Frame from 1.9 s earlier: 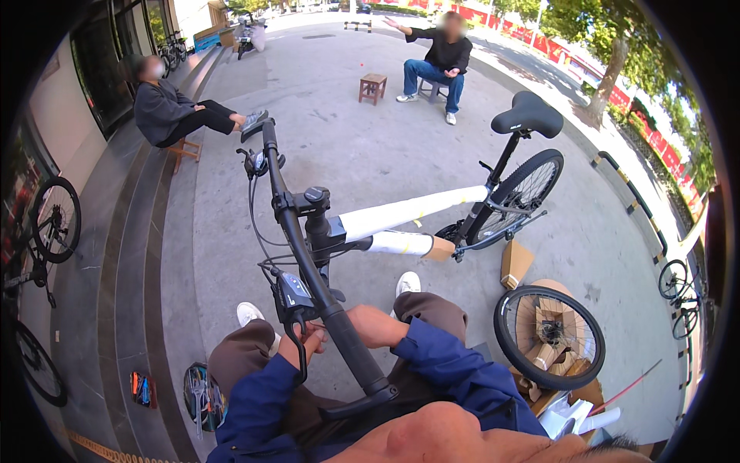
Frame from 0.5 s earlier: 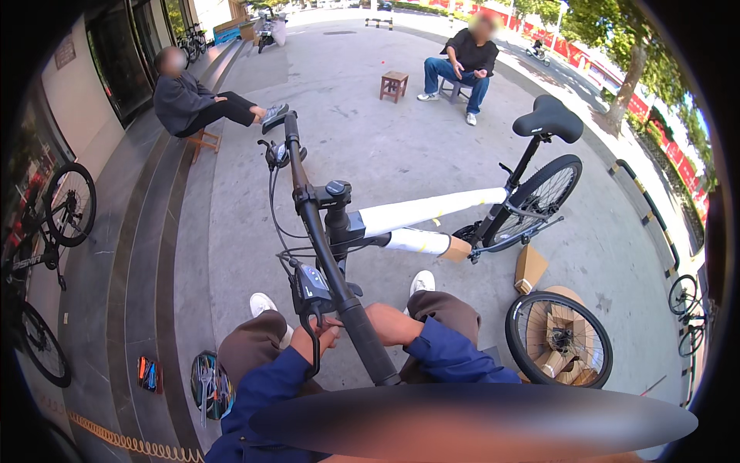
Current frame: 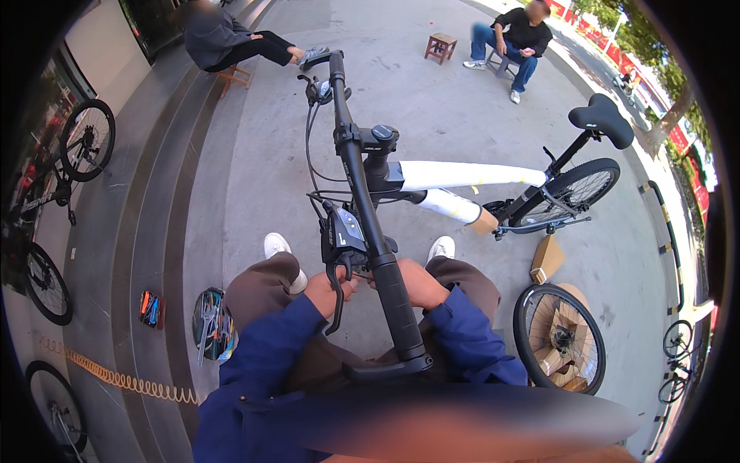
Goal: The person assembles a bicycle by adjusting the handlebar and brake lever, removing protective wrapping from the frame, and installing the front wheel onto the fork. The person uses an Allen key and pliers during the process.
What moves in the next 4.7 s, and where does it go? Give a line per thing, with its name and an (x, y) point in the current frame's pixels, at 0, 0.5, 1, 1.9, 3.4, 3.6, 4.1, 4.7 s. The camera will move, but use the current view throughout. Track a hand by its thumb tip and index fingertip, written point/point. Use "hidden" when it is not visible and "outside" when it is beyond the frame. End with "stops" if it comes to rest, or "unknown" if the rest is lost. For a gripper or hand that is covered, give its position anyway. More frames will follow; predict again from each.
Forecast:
left hand: (354, 283)/(355, 283) (364, 322)/(361, 314) (358, 322)/(355, 308) (110, 361)/(148, 378) (315, 220)/(329, 217) (335, 212)/(351, 211) (335, 215)/(348, 207) (340, 203)/(352, 202)
right hand: (375, 287)/(373, 279) (392, 280)/(385, 275) (389, 293)/(387, 288) (456, 227)/(463, 234) (441, 243)/(443, 243) stops

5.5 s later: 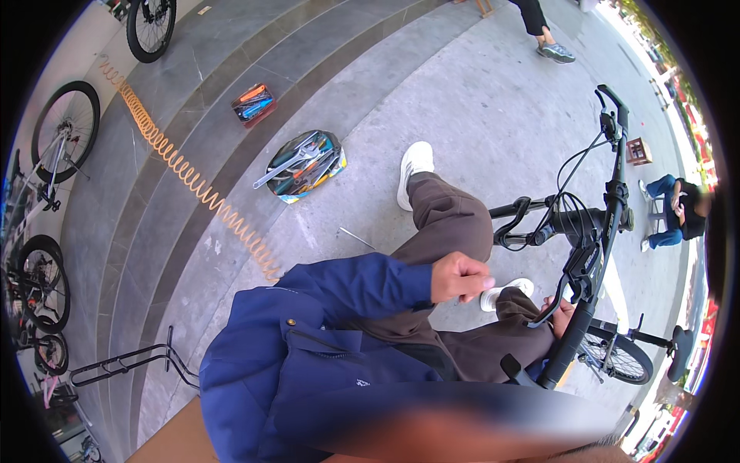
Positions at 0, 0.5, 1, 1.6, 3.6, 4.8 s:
pliers with blue and yellow handles: hidden hidden hidden hidden (481, 295) (467, 267)
left hand: (491, 280)/(468, 296) (349, 277)/(346, 277) (360, 240)/(360, 240) (432, 186)/(435, 180) (472, 294)/(460, 305) (469, 277)/(459, 289)
right hand: (553, 298)/(546, 300) (567, 301)/(560, 301) (509, 355)/(513, 354) (374, 349)/(369, 351) (547, 334)/(560, 326) (618, 305)/(614, 297)

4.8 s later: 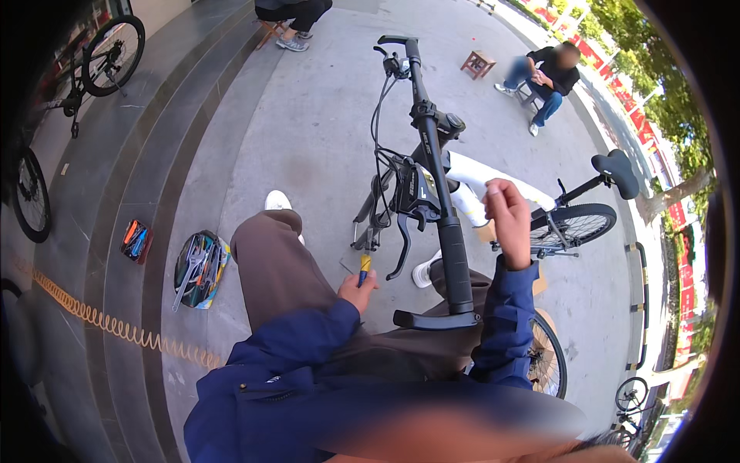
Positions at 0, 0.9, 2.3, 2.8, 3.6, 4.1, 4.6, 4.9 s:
bicycle with white-wrapped frame: (465, 177) (455, 175) (578, 203) (585, 208) (578, 201) (579, 204) (586, 217) (586, 225)
pliers with blue and yellow handles: (365, 265) (301, 199) (359, 243) (353, 241) (345, 241) (345, 244) (333, 261) (341, 274)
silver axle rod with nuts: hidden hidden (385, 190) (398, 191) (383, 203) (379, 209) (376, 216) (380, 227)
left hand: (372, 272)/(373, 287) (310, 209)/(313, 211) (366, 259)/(365, 253) (356, 261)/(356, 257) (331, 259)/(339, 254) (330, 255)/(333, 254) (327, 272)/(322, 267) (337, 285)/(342, 282)
right hand: (502, 194)/(495, 190) (401, 169)/(397, 163) (593, 220)/(560, 172) (586, 220)/(559, 176) (592, 215)/(557, 172) (594, 224)/(553, 172) (604, 231)/(563, 182) (602, 237)/(561, 189)

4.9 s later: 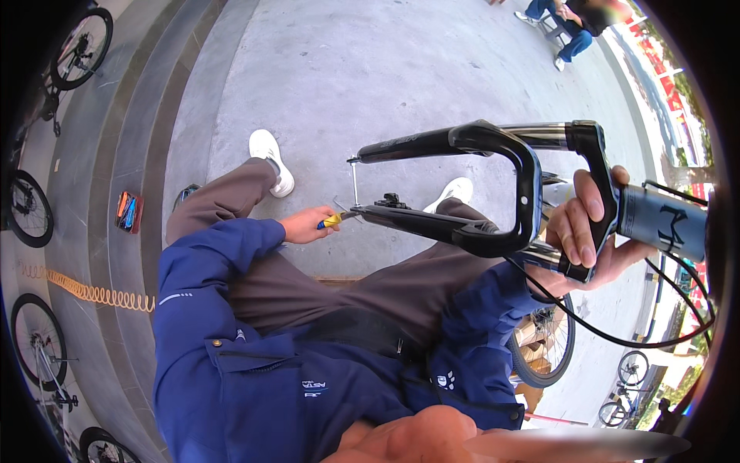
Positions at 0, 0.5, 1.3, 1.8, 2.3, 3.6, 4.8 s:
bicycle with white-wrapped frame: (636, 215) (634, 202) (637, 229) (636, 232) (638, 237) (634, 210) (653, 213)
pliers with blue and yellow handles: (334, 220) (325, 221) (330, 211) (308, 166) (313, 178) (298, 187) (318, 168)
silver axle rod with nuts: (355, 184) (360, 190) (352, 191) (350, 190) (349, 200) (335, 197) (363, 186)
left hand: (329, 233)/(336, 229) (304, 232)/(308, 228) (324, 217)/(329, 212) (298, 180)/(315, 173) (307, 194)/(309, 193) (303, 205)/(300, 201) (327, 177)/(321, 178)
right hand: (656, 247)/(619, 164) (650, 238)/(612, 155) (653, 259)/(624, 176) (650, 272)/(619, 179) (648, 273)/(617, 185) (652, 244)/(613, 163) (650, 246)/(608, 157)

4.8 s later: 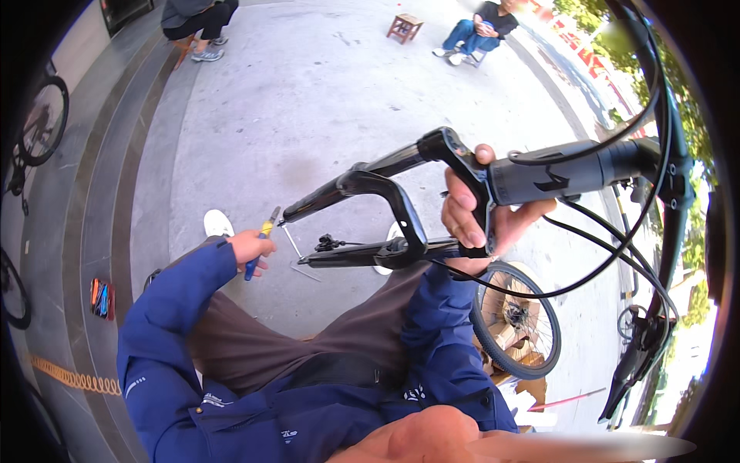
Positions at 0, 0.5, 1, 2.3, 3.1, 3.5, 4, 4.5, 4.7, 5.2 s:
bicycle with white-wrapped frame: (543, 176) (523, 164) (522, 166) (522, 168) (522, 169) (517, 165) (458, 147) (394, 152) (390, 145) (388, 142)
pliers with blue and yellow handles: (262, 237) (275, 275) (303, 313) stops
silver axle rod with nuts: (293, 241) (322, 233) (303, 232) (301, 225) (300, 229) (274, 245) (239, 172) (242, 184) (242, 190) (263, 204)
left hand: (275, 246)/(271, 248) (271, 287)/(266, 284) (280, 222)/(287, 222) (303, 252)/(304, 241) (300, 241)/(307, 238) (283, 243)/(288, 248) (245, 182)/(253, 185) (247, 193)/(257, 192) (247, 199)/(258, 197) (267, 213)/(275, 212)
right hand: (556, 204)/(483, 152) (525, 180)/(464, 142) (548, 191)/(478, 143) (552, 194)/(476, 140) (552, 196)/(481, 145) (544, 188)/(470, 142) (394, 144)/(380, 136) (320, 157)/(330, 150) (323, 165)/(334, 157) (332, 174)/(343, 163)

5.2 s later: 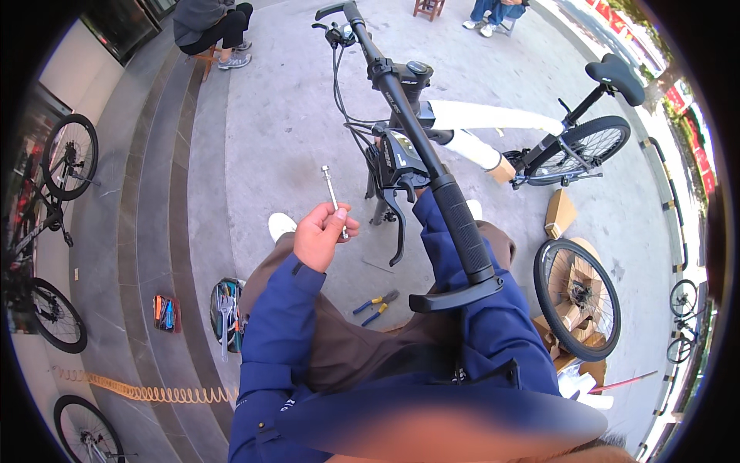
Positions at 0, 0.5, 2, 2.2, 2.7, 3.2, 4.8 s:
silver axle rod with nuts: (335, 201) (369, 223) (383, 226) (382, 226) (381, 222) (382, 237) (371, 238)
left hand: (341, 211)/(348, 209) (369, 243)/(375, 228) (384, 238)/(384, 227) (381, 229)/(381, 218) (369, 231)/(369, 215) (379, 243)/(378, 234) (369, 244)/(368, 236)
right hand: (398, 162)/(406, 150) (416, 197)/(415, 186) (407, 248)/(401, 218) (399, 254)/(396, 230) (406, 225)/(402, 213) (410, 245)/(397, 221) (399, 234)/(394, 221)

